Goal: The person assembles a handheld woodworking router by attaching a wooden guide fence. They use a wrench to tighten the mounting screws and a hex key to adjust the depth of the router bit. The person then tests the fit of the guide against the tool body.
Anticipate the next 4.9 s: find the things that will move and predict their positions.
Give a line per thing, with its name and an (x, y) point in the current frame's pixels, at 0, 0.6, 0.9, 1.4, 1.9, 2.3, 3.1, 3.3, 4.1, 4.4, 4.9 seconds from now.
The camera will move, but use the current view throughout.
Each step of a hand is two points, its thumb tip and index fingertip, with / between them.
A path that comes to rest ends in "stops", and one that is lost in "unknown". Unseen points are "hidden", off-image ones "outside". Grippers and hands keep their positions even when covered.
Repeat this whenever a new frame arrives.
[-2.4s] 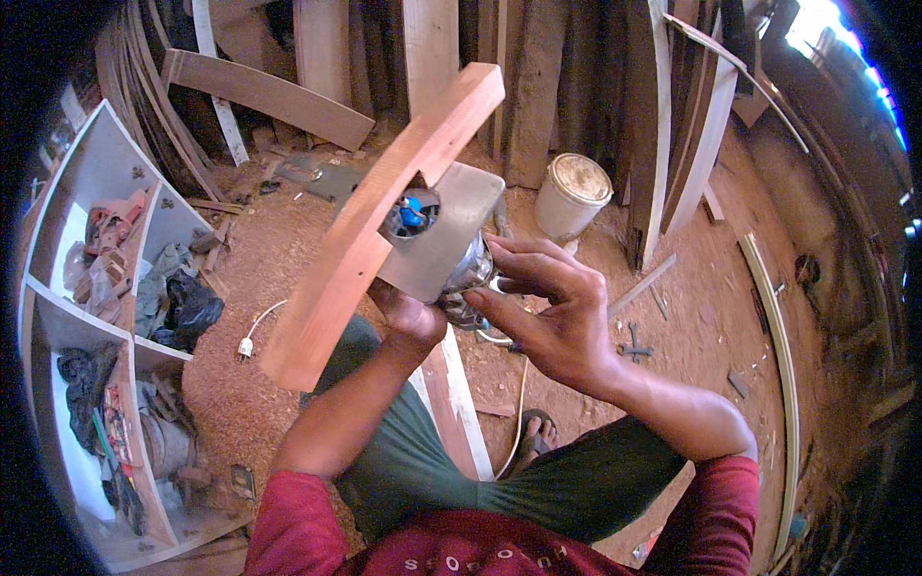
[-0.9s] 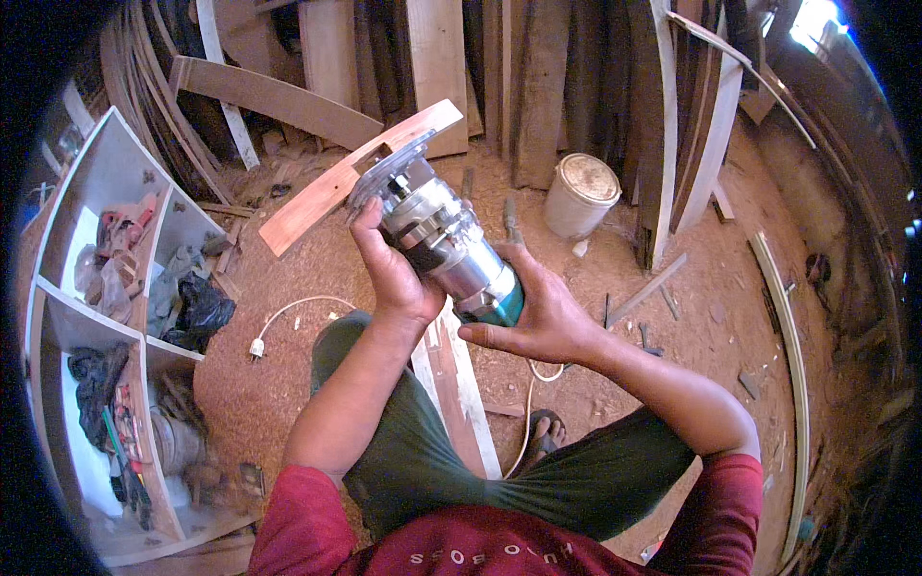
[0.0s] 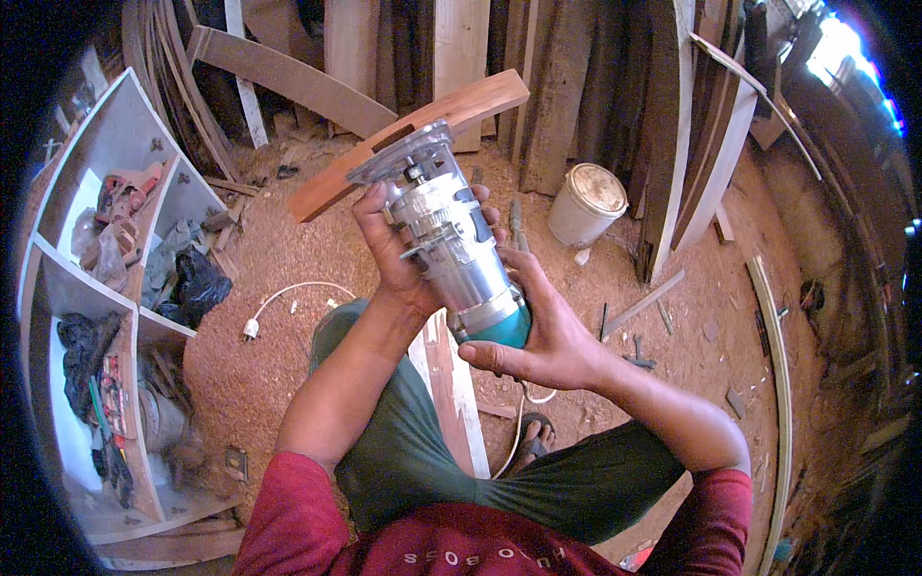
silver and teal router with wooden guide fence: (449, 245) (475, 244) (476, 240) (480, 240) (471, 235) (463, 249) (508, 218) (515, 227) (452, 240) (475, 239) (485, 213)
black Y-shaped socket wrench: (602, 325) hidden hidden hidden hidden hidden hidden hidden (595, 352) (617, 326) (683, 242)
left hand: (369, 184)/(475, 185) (476, 202)/(475, 178) (484, 206)/(471, 182) (486, 209)/(470, 189) (477, 194)/(463, 183) (454, 200)/(460, 188) (411, 176)/(494, 176) (502, 211)/(537, 208) (474, 236)/(461, 221) (506, 245)/(489, 219) (527, 227)/(496, 184)
right hand: (467, 360)/(495, 249) (485, 334)/(494, 267) (488, 325)/(500, 260) (495, 326)/(514, 251) (484, 318)/(510, 247) (469, 344)/(500, 254) (555, 281)/(491, 259) (566, 281)/(500, 276) (596, 360)/(592, 351) (617, 335)/(618, 324) (679, 222)/(669, 233)

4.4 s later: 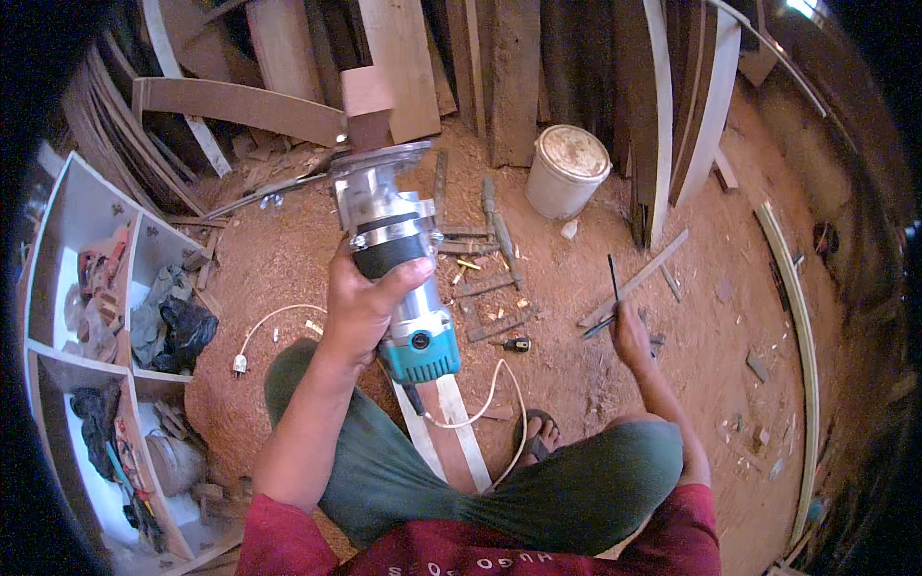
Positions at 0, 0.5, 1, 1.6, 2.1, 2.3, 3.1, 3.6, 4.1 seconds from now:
silver and teal router with wooden guide fence: (396, 264) (393, 236) (377, 233) (372, 226) (377, 225) (380, 230) (404, 238) (416, 241) (418, 244)
black Y-shaped socket wrench: (618, 304) (664, 233) (611, 270) (613, 238) (606, 259) (592, 268) (590, 266) (590, 256) (596, 255)
left hand: (430, 267)/(415, 233) (440, 247)/(404, 193) (420, 257)/(369, 190) (413, 240)/(375, 193) (418, 239)/(363, 188) (423, 245)/(364, 185) (438, 261)/(389, 199) (446, 259)/(403, 210) (450, 264)/(419, 214)
right hand: (618, 315)/(618, 304) (654, 210)/(644, 226) (594, 244)/(594, 268) (610, 224)/(579, 209) (598, 249)/(574, 239) (581, 259)/(563, 255) (580, 294)/(543, 264) (634, 274)/(591, 210) (598, 267)/(579, 257)

